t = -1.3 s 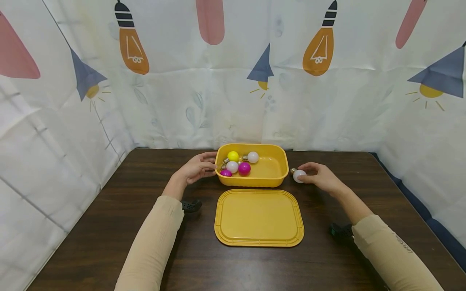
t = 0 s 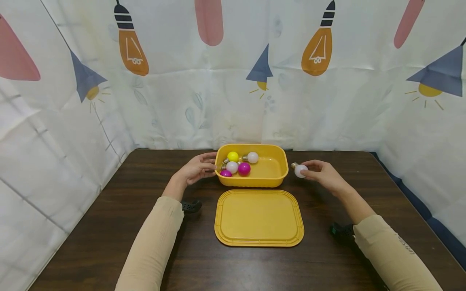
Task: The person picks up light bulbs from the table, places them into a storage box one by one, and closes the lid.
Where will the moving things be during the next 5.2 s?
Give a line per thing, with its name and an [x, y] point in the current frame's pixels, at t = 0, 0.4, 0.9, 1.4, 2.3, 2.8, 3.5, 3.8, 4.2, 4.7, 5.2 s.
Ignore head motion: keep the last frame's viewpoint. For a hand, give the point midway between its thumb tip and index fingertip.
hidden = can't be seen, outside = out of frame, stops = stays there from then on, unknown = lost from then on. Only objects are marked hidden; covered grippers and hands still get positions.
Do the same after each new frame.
white light bulb: [301, 171] [302, 168] [303, 166] [302, 163] [300, 160] [297, 158] [295, 156] [292, 155] [288, 156] [284, 156] [279, 157]
right hand: [296, 169] [297, 167] [298, 165] [297, 162] [296, 158] [292, 157] [290, 155] [286, 155] [284, 155] [279, 155] [274, 156]

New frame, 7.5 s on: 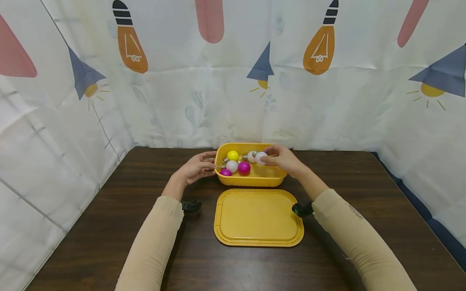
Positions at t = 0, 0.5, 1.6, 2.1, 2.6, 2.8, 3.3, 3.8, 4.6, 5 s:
white light bulb: [261, 158] [259, 158] [256, 163] [255, 165] [255, 167] stops
right hand: [255, 157] [253, 157] [249, 162] [248, 164] [247, 167] [247, 167] [247, 166] [249, 163] [254, 161] [260, 160]

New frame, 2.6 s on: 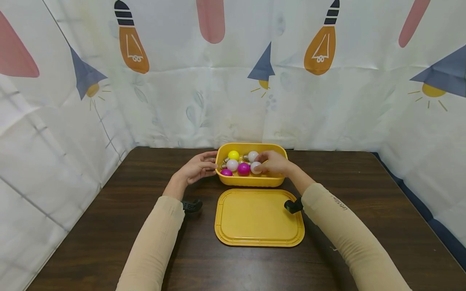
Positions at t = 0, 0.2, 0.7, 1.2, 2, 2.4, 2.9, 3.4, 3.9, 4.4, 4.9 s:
left hand: [210, 159] [210, 159] [210, 159] [209, 159] [209, 160] [209, 161] [204, 161] [201, 166] [201, 169] [202, 173] [204, 180]
right hand: [248, 167] [248, 167] [248, 166] [249, 163] [255, 161] [260, 160] [266, 161] [276, 160] [287, 160] [290, 168] [291, 177]

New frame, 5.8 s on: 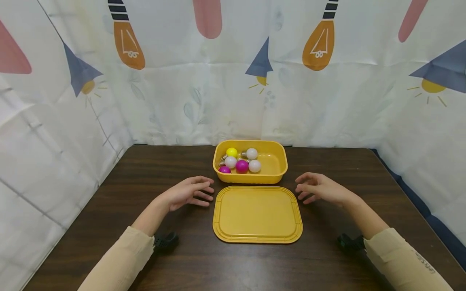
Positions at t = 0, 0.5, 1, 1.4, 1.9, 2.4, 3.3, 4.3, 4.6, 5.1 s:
left hand: [203, 184] [204, 187] [206, 188] [206, 187] [207, 187] [209, 190] [212, 195] stops
right hand: [292, 186] [291, 188] [291, 189] [291, 189] [290, 192] stops

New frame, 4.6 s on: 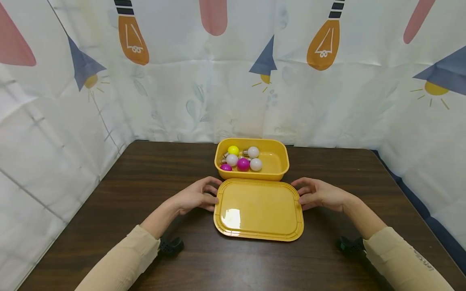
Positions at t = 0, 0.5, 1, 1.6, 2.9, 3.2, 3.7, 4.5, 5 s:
yellow plastic lid: [258, 209] [260, 206] [261, 205] [264, 206] [264, 189] [265, 187] [262, 179] [260, 176] [261, 173]
left hand: [213, 194] [212, 191] [214, 191] [214, 194] [214, 177] [214, 176] [213, 169] stops
right hand: [290, 194] [290, 193] [293, 192] [296, 193] [300, 177] [300, 174] [301, 174] stops

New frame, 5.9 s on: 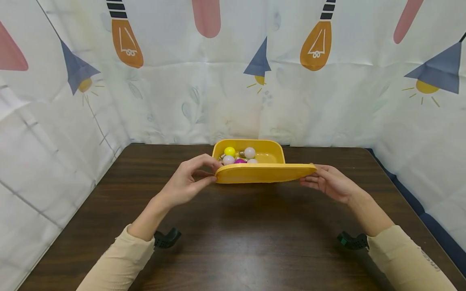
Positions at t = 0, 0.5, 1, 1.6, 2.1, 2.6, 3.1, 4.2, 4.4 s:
yellow plastic lid: [264, 173] [268, 182] [269, 190] [265, 187] [263, 183] [261, 179] [259, 177] [256, 173] [256, 170]
left hand: [212, 177] [211, 185] [216, 193] [214, 190] [211, 185] [210, 174] [208, 170] stops
right hand: [301, 169] [301, 179] [302, 184] [299, 181] [298, 178] [296, 175] [295, 174] [289, 168] [287, 165]

